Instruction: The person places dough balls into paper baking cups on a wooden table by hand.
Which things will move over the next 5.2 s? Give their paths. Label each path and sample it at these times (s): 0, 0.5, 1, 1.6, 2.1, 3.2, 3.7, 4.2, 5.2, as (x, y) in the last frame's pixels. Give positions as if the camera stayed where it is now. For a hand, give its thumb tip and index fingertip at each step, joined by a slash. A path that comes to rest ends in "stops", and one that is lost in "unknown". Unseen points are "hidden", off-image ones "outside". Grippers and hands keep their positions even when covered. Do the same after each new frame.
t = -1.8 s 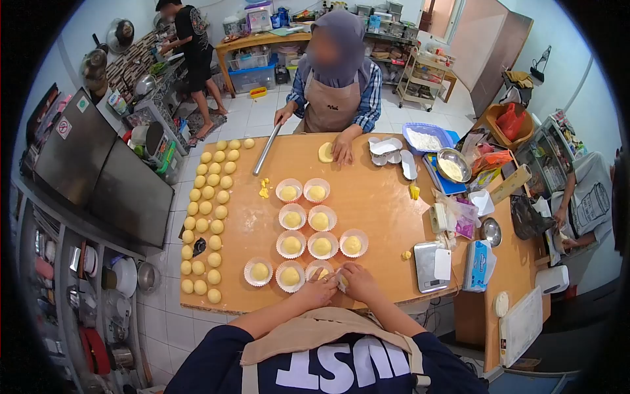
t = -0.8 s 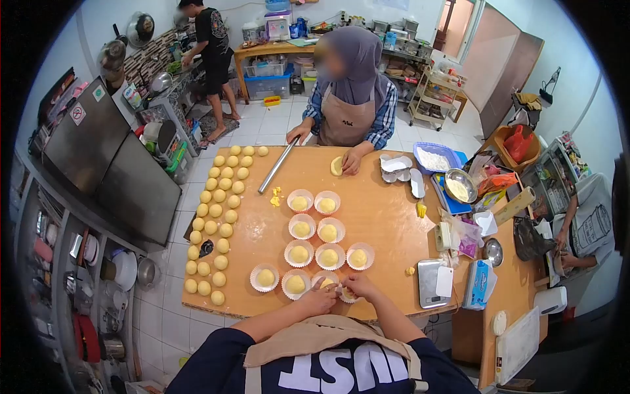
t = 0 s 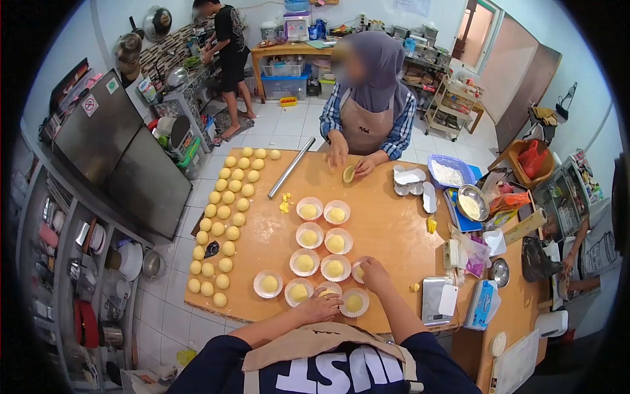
left hand: (331, 318)/(335, 311) (333, 316)/(337, 311) (348, 307)/(353, 292) (357, 297)/(351, 286) (356, 297)/(352, 284) (343, 302)/(341, 283) (327, 304)/(327, 282) (309, 299)/(303, 280) (297, 292)/(292, 279)
right hand: (365, 274)/(362, 264) (358, 270)/(360, 268) (363, 271)/(367, 264) (362, 274)/(360, 263) (361, 276)/(359, 262) (344, 257)/(344, 260) (330, 258)/(329, 262) (328, 263)/(330, 262) (303, 269)/(300, 259)

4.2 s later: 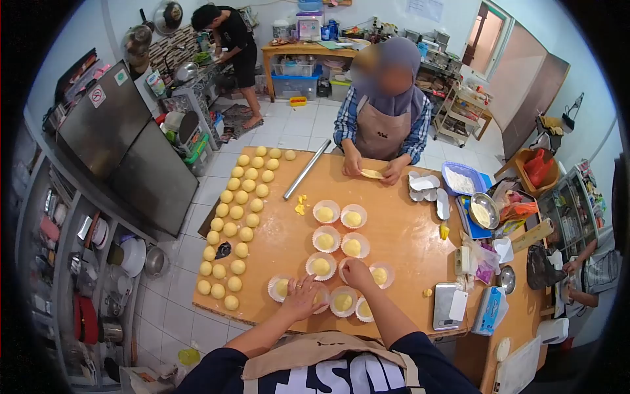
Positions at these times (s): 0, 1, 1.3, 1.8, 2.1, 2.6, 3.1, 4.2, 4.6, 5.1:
left hand: (326, 304)/(319, 284) (313, 296)/(307, 283) (314, 295)/(308, 282) (315, 296)/(311, 280) (312, 299)/(308, 284) (311, 299)/(309, 280) (300, 294)/(299, 276) (287, 310)/(283, 290) (287, 313)/(285, 291) (277, 313)/(272, 289)
right hand: (346, 267)/(347, 267) (319, 273)/(317, 263) (320, 274)/(318, 262) (312, 268)/(313, 265) (311, 272)/(316, 272) (323, 261)/(326, 258) (349, 272)/(354, 271) (354, 297)/(359, 298) (362, 303)/(366, 303) (356, 241)/(353, 245)

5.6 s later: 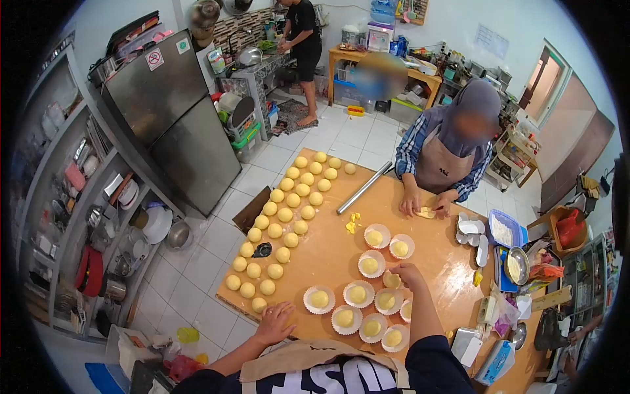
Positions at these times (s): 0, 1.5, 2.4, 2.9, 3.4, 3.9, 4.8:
left hand: (295, 328)/(293, 308) (289, 330)/(286, 313) (286, 329)/(284, 313) (288, 329)/(286, 312) (286, 333)/(283, 316) (284, 334)/(280, 318) (287, 338)/(286, 321)
right hand: (392, 267)/(394, 271) (391, 261)/(395, 259) (372, 254)/(375, 252) (393, 253)/(393, 257) (391, 253)/(396, 251) (370, 251)/(371, 247) (317, 316)/(318, 299)

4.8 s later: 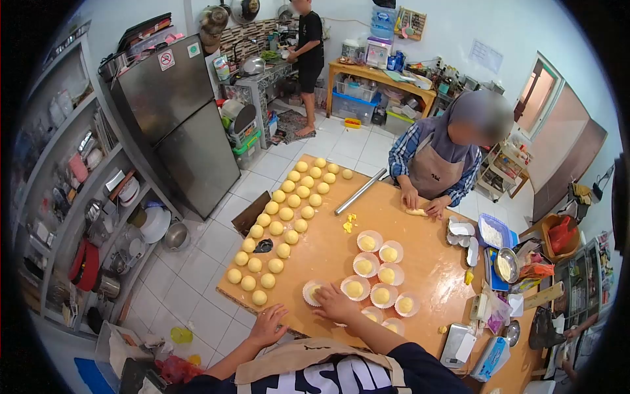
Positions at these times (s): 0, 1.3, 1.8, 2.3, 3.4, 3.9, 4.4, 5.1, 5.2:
paper cup with dough ball: (315, 293) (318, 289) (321, 277) (334, 271) stops
left hand: (287, 328)/(286, 311) (320, 319)/(323, 303) (320, 289)/(321, 286) (343, 287)/(337, 272) (310, 306)/(305, 294) (272, 303)/(273, 285) (270, 294)/(274, 282) (268, 286)/(273, 278) (267, 287)/(271, 277)
right hand: (316, 308)/(317, 291) (391, 346)/(398, 336) (392, 352)/(392, 344) (396, 357)/(397, 346) (395, 343)/(401, 331) (386, 330)/(393, 318) (358, 324)/(366, 313) (352, 313)/(358, 303) (353, 312)/(359, 302)

